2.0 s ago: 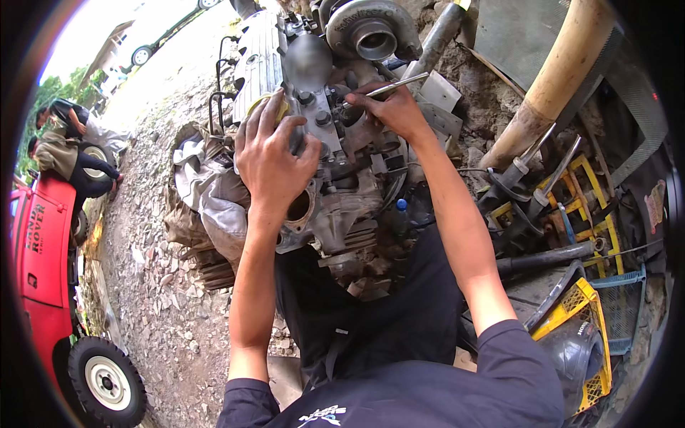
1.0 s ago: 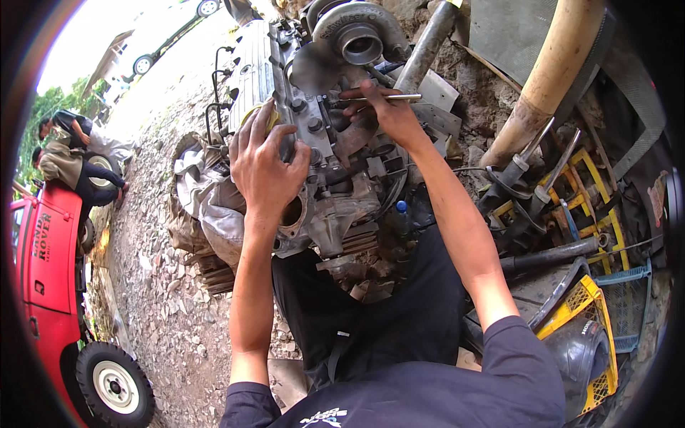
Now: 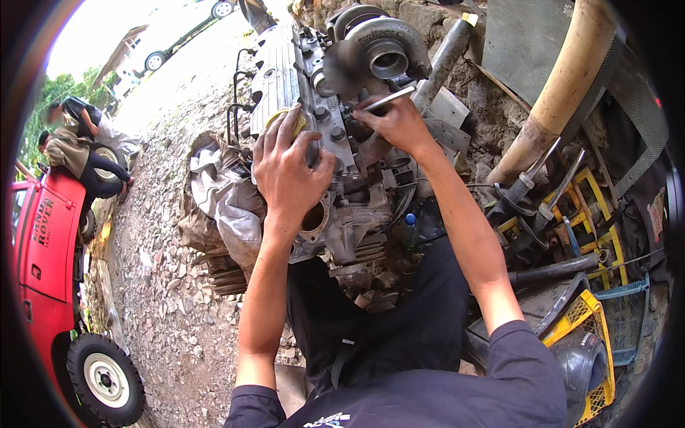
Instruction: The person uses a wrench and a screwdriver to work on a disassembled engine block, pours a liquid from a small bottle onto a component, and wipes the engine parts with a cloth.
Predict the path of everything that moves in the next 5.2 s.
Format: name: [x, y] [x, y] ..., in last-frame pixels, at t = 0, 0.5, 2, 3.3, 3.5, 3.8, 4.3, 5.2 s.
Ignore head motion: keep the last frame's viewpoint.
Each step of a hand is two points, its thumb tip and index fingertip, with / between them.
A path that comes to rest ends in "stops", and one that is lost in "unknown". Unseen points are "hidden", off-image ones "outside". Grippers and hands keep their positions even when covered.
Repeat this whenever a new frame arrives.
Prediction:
thin silver metal tool: [380, 103] [389, 109] [385, 116] [399, 119] [400, 138] [391, 142] [395, 132] [387, 125]
right hand: [357, 114]/[360, 109] [364, 118]/[363, 112] [366, 129]/[360, 125] [368, 136]/[369, 133] [369, 150]/[370, 146] [365, 154]/[362, 148] [367, 152]/[362, 147] [362, 142]/[362, 136]

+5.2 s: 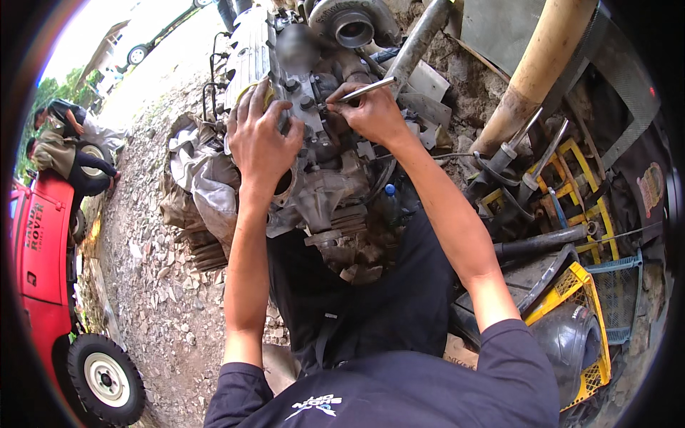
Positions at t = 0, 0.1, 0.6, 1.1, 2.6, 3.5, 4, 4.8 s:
thin silver metal tool: [358, 93] [368, 102] [398, 84] [354, 100] [381, 64] [382, 60] [423, 117] [399, 84]
right hand: [333, 111]/[333, 105] [337, 116]/[337, 110] [366, 83]/[367, 81] [338, 93]/[340, 89] [353, 72]/[361, 69] [349, 61]/[368, 67] [415, 113]/[410, 111] [391, 83]/[388, 80]

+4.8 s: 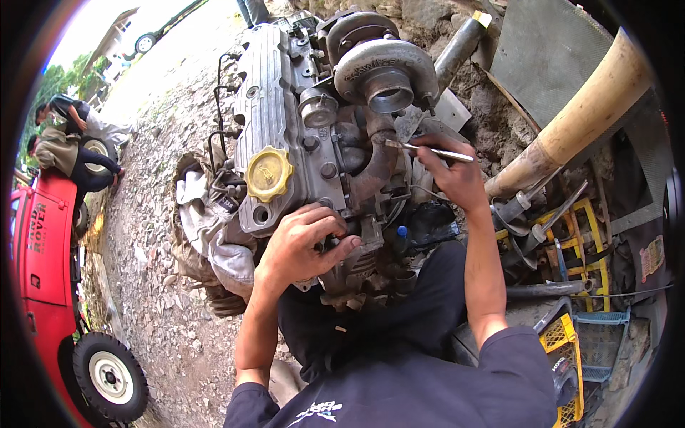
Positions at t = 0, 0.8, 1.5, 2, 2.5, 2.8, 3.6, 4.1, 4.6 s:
thin silver metal tool: [430, 151] [386, 130] [395, 131] [369, 133] [365, 129] [364, 127] [367, 128] [379, 137] [447, 138]
left hand: [356, 242]/[336, 235] [315, 169]/[305, 153] stops
right hand: [421, 149]/[418, 143] [380, 126]/[385, 137] [383, 126]/[387, 126] [364, 132]/[364, 130] [357, 134]/[362, 130] [357, 129]/[358, 122] [356, 126]/[361, 118] [369, 128]/[372, 123] [466, 135]/[449, 134]

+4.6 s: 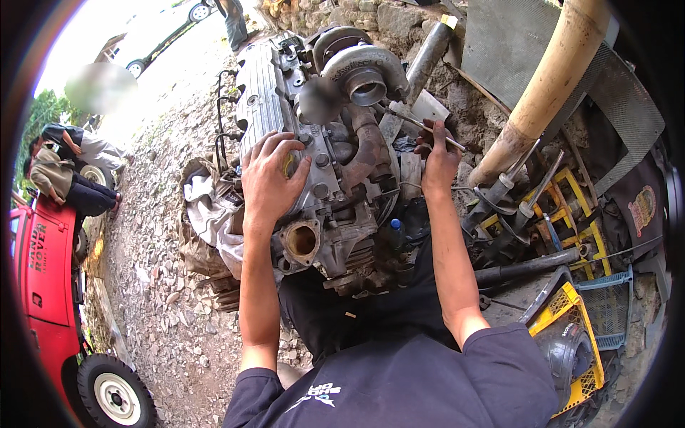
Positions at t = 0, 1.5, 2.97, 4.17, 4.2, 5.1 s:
thin silver metal tool: [423, 126] [414, 174] [390, 206] [433, 250] [434, 251] [405, 198]
left hand: [307, 160]/[299, 147] [307, 159]/[299, 147] [307, 158]/[298, 147] [402, 260]/[390, 257] [402, 260]/[390, 259] [324, 222]/[316, 211]
right hand: [438, 121]/[424, 123] [397, 169]/[397, 165] [376, 193]/[380, 207] [452, 222]/[421, 245] [449, 225]/[419, 246] [389, 199]/[389, 188]

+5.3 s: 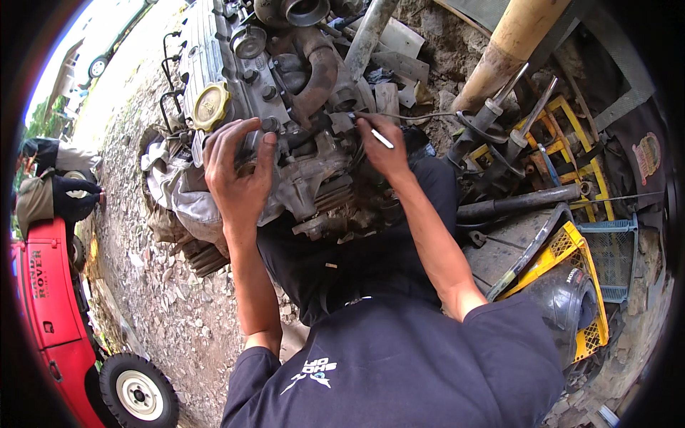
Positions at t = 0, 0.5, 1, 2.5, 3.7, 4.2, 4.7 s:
thin silver metal tool: [372, 132] [408, 107] hidden [361, 119] [355, 100] [351, 106] [361, 100]
left hand: [271, 135]/[256, 124] [287, 137]/[271, 127] [283, 137]/[270, 127] [216, 158]/[226, 158] [233, 143]/[233, 141] [232, 141]/[233, 140] [290, 146]/[277, 144]
right hand: [359, 128]/[358, 115] [395, 92]/[388, 108] [338, 91]/[347, 109] [339, 111]/[344, 119] [328, 101]/[331, 110] [327, 106]/[328, 113] [342, 97]/[340, 99]

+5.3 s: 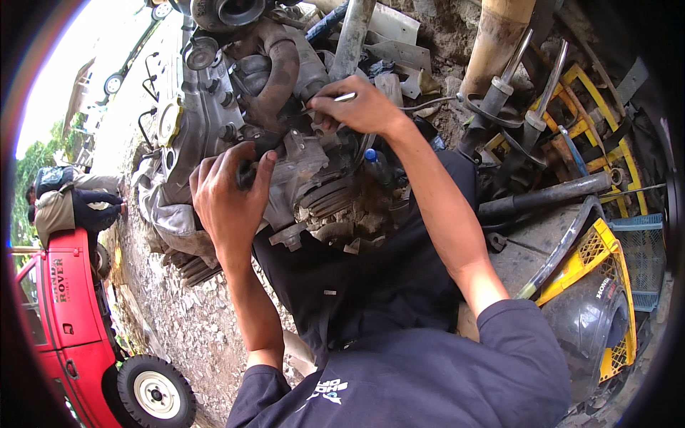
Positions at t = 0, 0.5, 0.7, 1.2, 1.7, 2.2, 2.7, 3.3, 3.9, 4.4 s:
thin silver metal tool: [332, 101] [342, 99] [330, 110] [335, 108] [341, 109] [326, 124] [344, 108] [344, 110] [350, 129] [374, 121]
left hand: [271, 155]/[250, 151] [266, 158]/[251, 149] [261, 160]/[251, 149] [258, 163]/[252, 150] [259, 162]/[252, 148] [260, 160]/[253, 145] [264, 156]/[256, 142] [256, 160]/[249, 145] stops
right hand: [314, 98]/[313, 102] [316, 102]/[316, 111] [311, 104]/[310, 107] [313, 107]/[311, 112] [316, 102]/[316, 104] [307, 115]/[302, 109] [322, 97]/[320, 107] [327, 94]/[324, 105] [345, 112]/[331, 120] [370, 101]/[356, 116]

